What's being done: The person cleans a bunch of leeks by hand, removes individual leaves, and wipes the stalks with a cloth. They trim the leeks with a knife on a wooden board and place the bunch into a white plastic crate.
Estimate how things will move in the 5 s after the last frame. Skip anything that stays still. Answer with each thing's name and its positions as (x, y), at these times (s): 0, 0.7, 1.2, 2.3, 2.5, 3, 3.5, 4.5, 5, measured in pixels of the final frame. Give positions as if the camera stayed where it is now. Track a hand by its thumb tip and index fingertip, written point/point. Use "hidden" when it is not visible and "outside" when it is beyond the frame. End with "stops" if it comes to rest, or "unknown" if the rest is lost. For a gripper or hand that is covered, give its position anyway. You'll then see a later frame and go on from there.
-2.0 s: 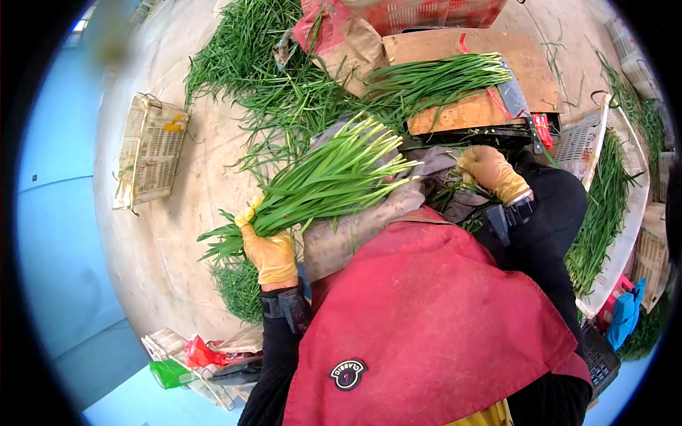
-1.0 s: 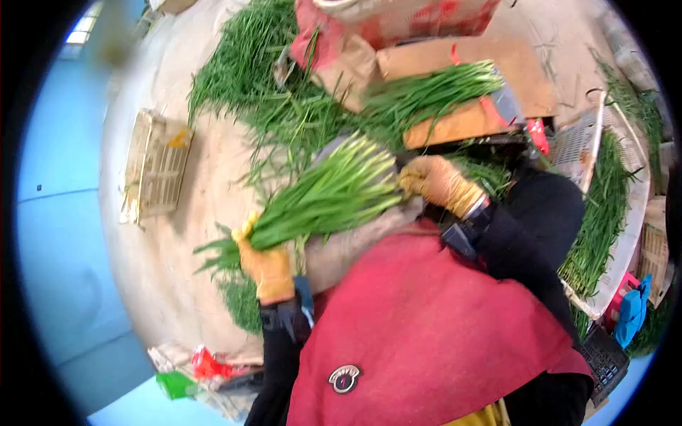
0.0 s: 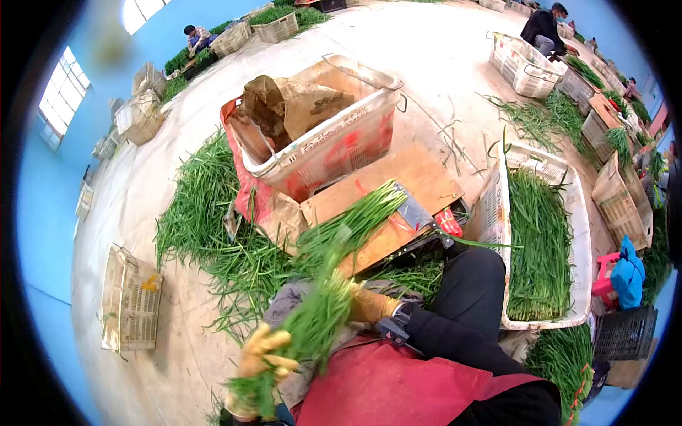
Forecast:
bunch of green leeks: (306, 328) (303, 335) (299, 330) (305, 335) (296, 336) (293, 317) (281, 338) (264, 362) (265, 360)
grey cloth: (290, 325) (290, 325) (290, 325) (290, 325) (290, 325) (290, 325) (328, 328) (287, 324) (285, 321)
left hand: (285, 370)/(269, 331) (288, 404)/(305, 391) (291, 312)/(287, 293) (294, 324)/(293, 325) (272, 303)/(265, 280) (296, 362)/(316, 332) (293, 375)/(292, 362) (271, 398)/(272, 384) (275, 399)/(277, 386)
right hand: (336, 284)/(316, 298) (332, 261)/(303, 270) (311, 271)/(291, 260) (305, 290)/(290, 271) (302, 284)/(286, 271) (298, 261)/(290, 246) (358, 305)/(342, 301) (288, 339)/(274, 333) (301, 333)/(292, 331)

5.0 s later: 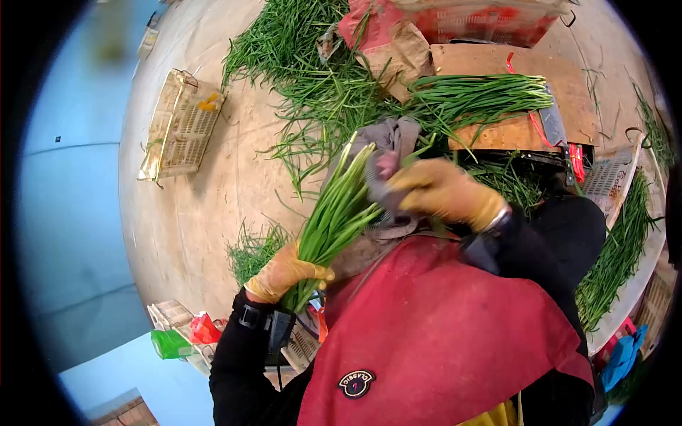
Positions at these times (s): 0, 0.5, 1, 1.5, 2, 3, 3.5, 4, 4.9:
bunch of green leeks: (332, 218) (335, 219) (333, 221) (335, 228) (329, 231) (327, 224) (350, 232) (369, 239) (384, 225)
grey cloth: (386, 176) (385, 190) (395, 169) (380, 177) (381, 171) (389, 203) (359, 222) stops
left hand: (327, 276)/(333, 256) (325, 276)/(330, 250) (295, 247)/(320, 211) (295, 250)/(322, 221) (296, 255)/(323, 228) (315, 267)/(314, 227) (346, 319)/(365, 274) (341, 306)/(369, 259) (354, 197)/(355, 139)
right hand: (406, 202)/(393, 193) (403, 170)/(401, 163) (450, 125)/(439, 110) (429, 191)/(423, 187) (400, 219)/(385, 212) (452, 185)/(446, 174) (478, 85)/(418, 75) (455, 96)/(412, 102) (408, 171)/(377, 150)

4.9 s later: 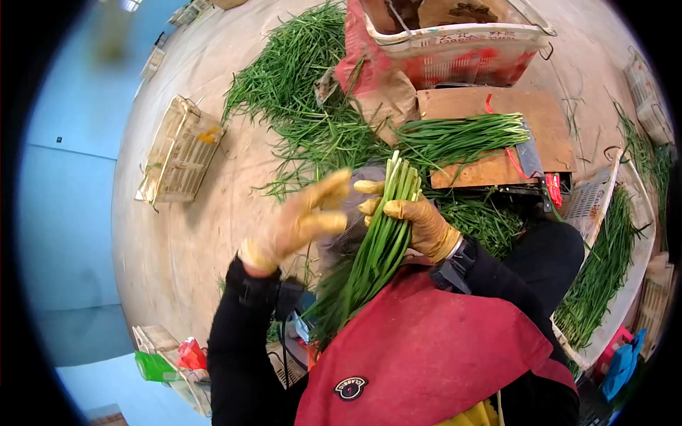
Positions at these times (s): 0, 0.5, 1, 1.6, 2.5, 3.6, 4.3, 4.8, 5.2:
bunch of green leeks: (371, 250) (372, 257) (395, 245) (473, 168) (499, 169) (487, 125) (485, 123) (505, 129) (511, 140)
left hand: (346, 226)/(348, 177) (423, 215)/(424, 163) (396, 197)/(392, 126) (323, 159)/(332, 137) (467, 186)/(467, 113) (500, 152)/(504, 104) (500, 156)/(503, 107) (505, 158)/(516, 111) (504, 158)/(519, 114)
right hand: (390, 204)/(366, 187) (400, 201)/(375, 180) (459, 163)/(435, 144) (573, 157)/(563, 143) (570, 167)/(565, 163) (602, 145)/(594, 135) (533, 129)/(528, 122) (534, 128)/(533, 128) (622, 181)/(624, 174)

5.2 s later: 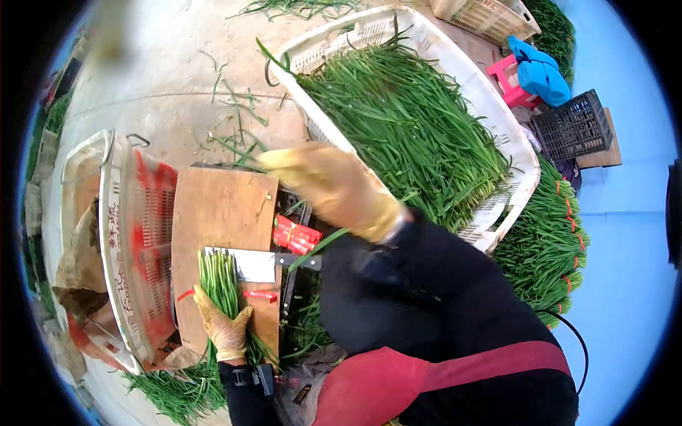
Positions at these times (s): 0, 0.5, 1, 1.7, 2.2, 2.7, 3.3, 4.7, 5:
right hand: (284, 173)/(273, 161) (398, 118)/(398, 98) (326, 102)/(328, 75) (374, 78)/(374, 68) (326, 124)/(336, 86) (342, 134)/(344, 93) (420, 126)/(412, 109) (385, 77)/(386, 63) (376, 83)/(383, 74)

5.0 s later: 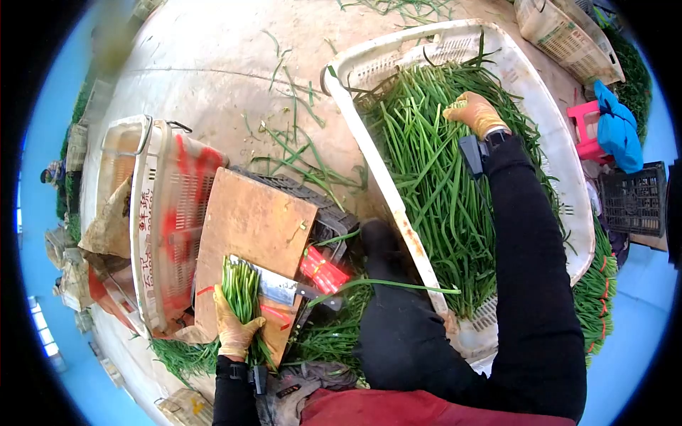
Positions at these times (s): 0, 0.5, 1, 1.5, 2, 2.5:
bunch of green leeks: (239, 306) (240, 305) (239, 306) (235, 311) (232, 347) (231, 395)
bunch of green leeks: (442, 162) (448, 168) (458, 182) (462, 200) (566, 263) (653, 212)
left hand: (261, 324)/(215, 287) (261, 324)/(215, 288) (260, 323)/(213, 288) (256, 325)/(206, 291) (243, 362)/(194, 344) (241, 410)/(205, 394)
right hand: (449, 115)/(459, 104) (464, 118)/(466, 110) (463, 142)/(447, 121) (462, 157)/(453, 137) (643, 222)/(657, 191) unknown

